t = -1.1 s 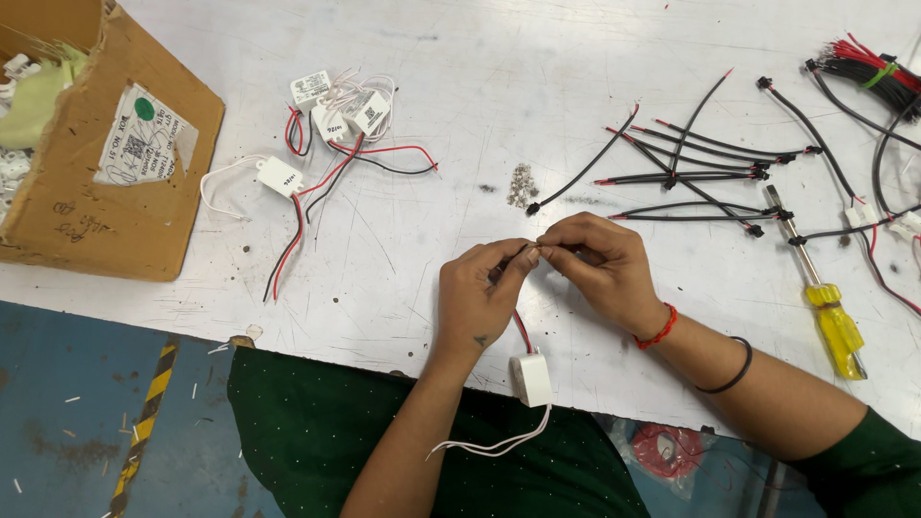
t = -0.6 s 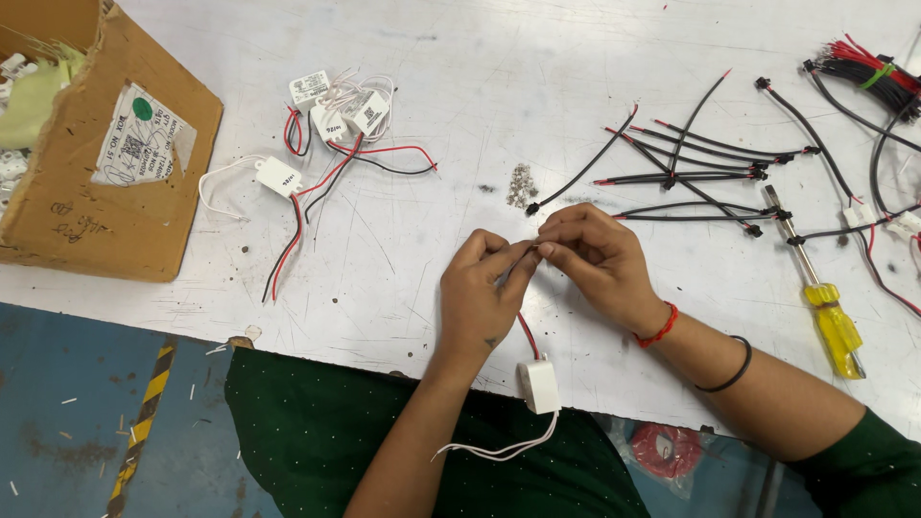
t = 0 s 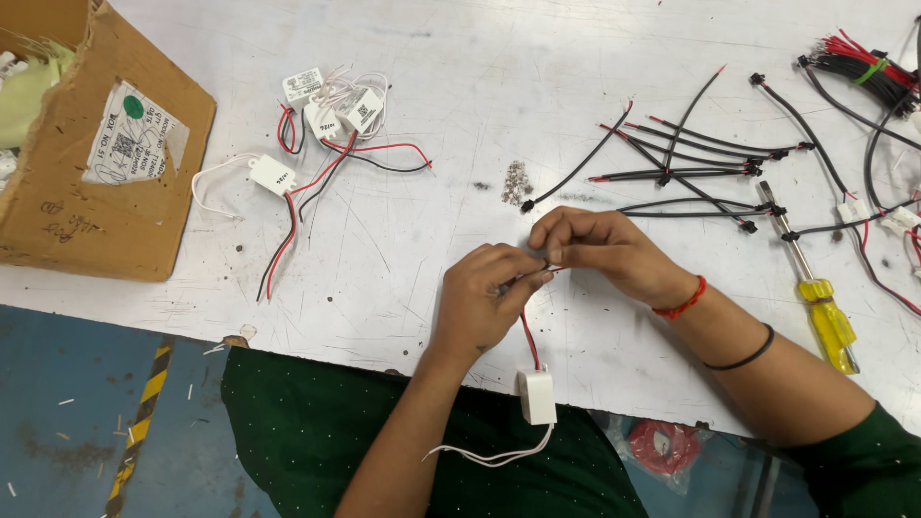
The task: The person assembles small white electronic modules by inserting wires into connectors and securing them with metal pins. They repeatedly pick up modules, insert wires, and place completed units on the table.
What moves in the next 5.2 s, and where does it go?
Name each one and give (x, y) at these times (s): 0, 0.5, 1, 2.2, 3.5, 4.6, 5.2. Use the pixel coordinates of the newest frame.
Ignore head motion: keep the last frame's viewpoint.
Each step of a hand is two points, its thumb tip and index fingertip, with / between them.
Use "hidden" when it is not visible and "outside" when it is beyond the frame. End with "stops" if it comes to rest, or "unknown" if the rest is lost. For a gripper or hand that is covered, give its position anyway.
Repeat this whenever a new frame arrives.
white electronic module with red, black and white wires: (537, 397) (541, 384) (545, 388) (548, 381) (571, 380) (569, 364) (570, 362)
small white plastic connector: hidden hidden hidden hidden hidden (500, 205) (503, 225)
left hand: (548, 275)/(541, 265) (529, 257)/(528, 246) (535, 261)/(532, 254) (513, 262)/(513, 245) outside (496, 212)/(490, 198) (493, 227)/(495, 216)
right hand: (560, 254)/(558, 264) (541, 260)/(540, 237) (536, 261)/(538, 245) (540, 261)/(532, 250) (550, 260)/(539, 253) (554, 246)/(549, 235) (549, 240)/(541, 227)

